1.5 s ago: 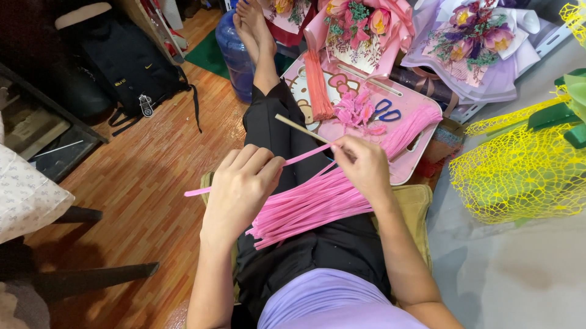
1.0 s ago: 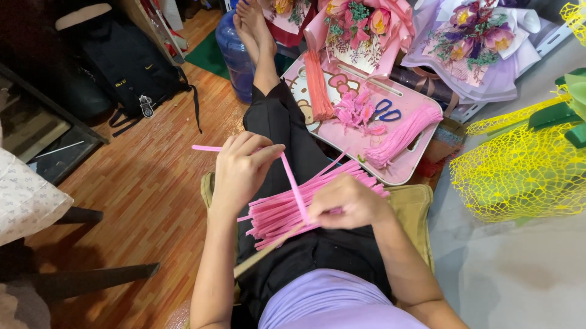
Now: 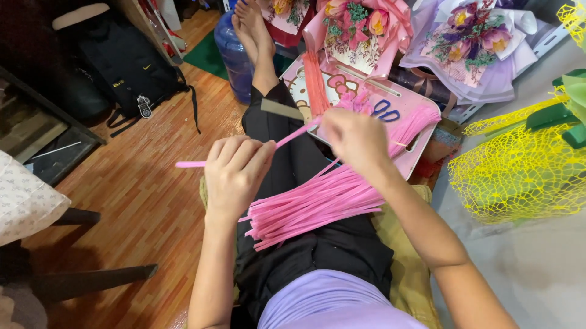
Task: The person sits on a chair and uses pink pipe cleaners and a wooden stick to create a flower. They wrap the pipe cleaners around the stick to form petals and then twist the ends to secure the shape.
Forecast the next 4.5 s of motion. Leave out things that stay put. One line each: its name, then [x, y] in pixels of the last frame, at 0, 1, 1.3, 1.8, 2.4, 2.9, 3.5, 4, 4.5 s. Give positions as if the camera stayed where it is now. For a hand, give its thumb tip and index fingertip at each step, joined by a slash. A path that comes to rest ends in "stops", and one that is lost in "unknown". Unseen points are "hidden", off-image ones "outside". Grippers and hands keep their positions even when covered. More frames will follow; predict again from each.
pink and coral pipe cleaner petal: [261, 152] [267, 156] [268, 153] [274, 159] [279, 155] [273, 155] [273, 152] [285, 155] [286, 163]
thin wooden stick: [330, 125] [317, 115] [314, 189] [324, 177] [329, 176] [328, 158] [318, 141] [326, 143] [317, 141]
left hand: [269, 145]/[272, 149] [282, 151]/[283, 154] [280, 150]/[283, 153] [290, 158]/[292, 160] [296, 158]/[299, 160] [289, 154]/[289, 156] [279, 146]/[281, 149] [294, 155]/[293, 156] [288, 145]/[291, 146]
right hand: [326, 129]/[324, 130] [322, 122]/[317, 126] [320, 187]/[321, 189] [322, 183]/[317, 185] [326, 178]/[327, 178] [322, 159]/[310, 155] [316, 143]/[314, 144] [324, 146]/[322, 146] [321, 142]/[318, 143]

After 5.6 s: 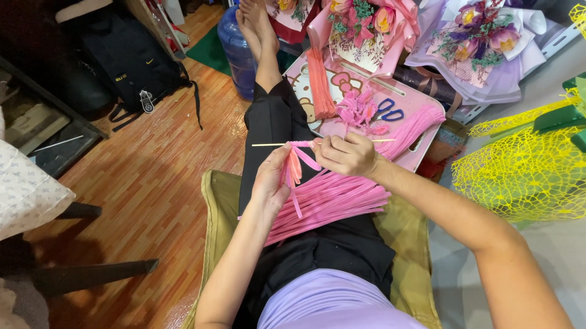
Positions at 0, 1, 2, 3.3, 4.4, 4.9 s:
pink and coral pipe cleaner petal: [294, 164] [233, 124] [250, 131] [289, 141] [304, 158] [283, 138]
thin wooden stick: [322, 143] [357, 80] [325, 116] [331, 123] [359, 123] [344, 113]
left hand: [289, 146]/[288, 152] [220, 126]/[219, 125] [235, 143]/[230, 138] [284, 151]/[277, 149] [295, 150]/[298, 155] [280, 142]/[275, 150]
right hand: [317, 138]/[319, 146] [368, 97]/[365, 94] [332, 136]/[329, 125] [332, 130]/[330, 120] [335, 113]/[329, 115] [349, 119]/[345, 113]

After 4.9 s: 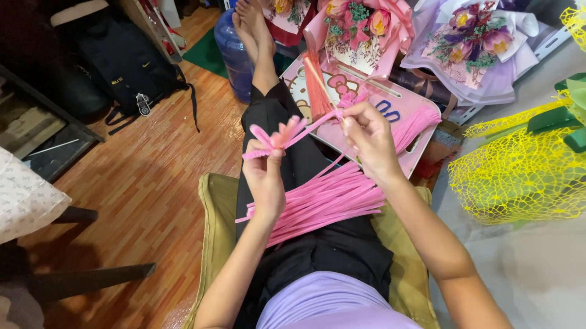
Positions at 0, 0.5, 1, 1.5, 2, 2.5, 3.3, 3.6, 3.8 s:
pink and coral pipe cleaner petal: [280, 140] [287, 137] [282, 142] [284, 136] [277, 136] [270, 134] [298, 153] [285, 142] [298, 149]
thin wooden stick: [341, 114] [332, 110] [339, 126] [340, 134] [322, 160] [321, 166] [329, 175] [337, 145] [328, 166]
left hand: [277, 144]/[272, 152] [293, 149]/[289, 150] [283, 143]/[276, 152] [295, 151]/[290, 148] [276, 145]/[272, 144] [267, 145]/[263, 144] [297, 161]/[296, 153] [300, 148]/[294, 148] [296, 153]/[292, 152]
right hand: [346, 121]/[341, 114] [340, 120]/[337, 115] [339, 133]/[335, 129] [343, 136]/[341, 134] [317, 160]/[310, 161] [311, 170]/[311, 168] [314, 180]/[313, 183] [325, 141]/[326, 142] [316, 169]/[309, 169]

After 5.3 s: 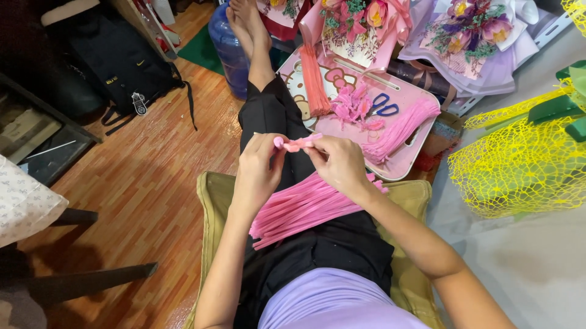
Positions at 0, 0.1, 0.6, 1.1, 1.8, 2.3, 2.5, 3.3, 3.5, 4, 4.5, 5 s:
pink and coral pipe cleaner petal: [293, 145] [287, 142] [279, 140] [303, 155] [283, 143] [287, 150] [287, 150] [255, 138] [270, 136] [286, 151] [310, 145] [278, 136]
thin wooden stick: [325, 155] [325, 153] [332, 149] [324, 161] [334, 153] [329, 153] [328, 151] [341, 159] [305, 225] [318, 222] stops
left hand: [282, 149]/[286, 146] [281, 148]/[278, 147] [282, 152]/[278, 146] [290, 154]/[295, 146] [280, 155]/[272, 156] [285, 160]/[276, 165] [283, 162]/[274, 162] [256, 151]/[249, 150] [280, 151]/[272, 152] [296, 165]/[289, 160] [285, 151]/[301, 141] [271, 137]/[272, 146]
right hand: [307, 149]/[307, 149] [311, 151]/[305, 153] [309, 148]/[314, 156] [299, 155]/[306, 171] [303, 159]/[300, 158] [300, 162]/[303, 164] [299, 160]/[304, 163] [333, 166]/[336, 167] [304, 233]/[301, 225] [313, 163]/[311, 155] [319, 178]/[321, 178] [333, 167]/[330, 171]

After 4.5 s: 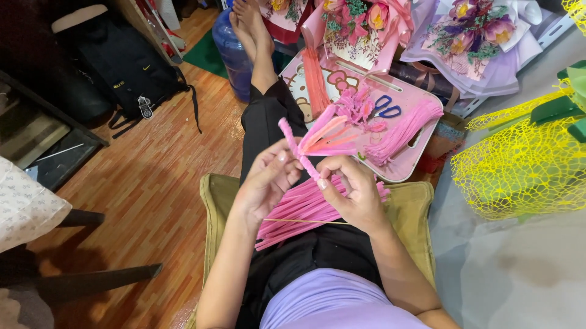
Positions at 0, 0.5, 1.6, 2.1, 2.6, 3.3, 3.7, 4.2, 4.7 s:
pink and coral pipe cleaner petal: [311, 146] [280, 138] [309, 146] [296, 139] [301, 144] [340, 223] [338, 214] [319, 185] [249, 147]
left hand: [287, 153]/[303, 142] [274, 139]/[275, 148] [307, 152]/[302, 161] [291, 144]/[293, 150] [295, 144]/[296, 155] [342, 222]/[338, 225] [331, 211]/[328, 214] [319, 182]/[316, 182] [240, 142]/[244, 150]
right hand: [321, 179]/[322, 179] [334, 168]/[331, 172] [378, 149]/[385, 144] [360, 153]/[362, 152] [324, 183]/[326, 185] [341, 188]/[334, 183] [339, 188]/[342, 182] [346, 153]/[344, 144] [256, 315]/[225, 309]

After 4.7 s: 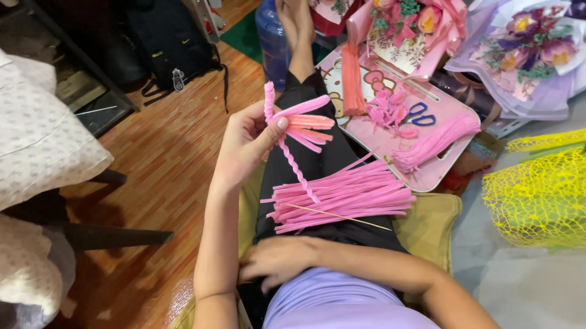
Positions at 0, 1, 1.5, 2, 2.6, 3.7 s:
pink and coral pipe cleaner petal: [293, 126] [259, 104] [260, 102] [276, 104] [307, 149] [312, 159]
smartphone in beige case: [252, 308] [259, 302] [263, 305] [249, 268] [232, 270] [253, 296]
left hand: [287, 119]/[288, 128] [248, 96]/[251, 107] [250, 99]/[256, 104] [274, 106]/[273, 106] [306, 145]/[299, 144] [279, 113]/[268, 98]
right hand: [265, 294]/[237, 282] [245, 270]/[236, 281] [253, 294]/[250, 301] [260, 256]/[261, 256] [243, 262]/[233, 245] [288, 268]/[270, 254]

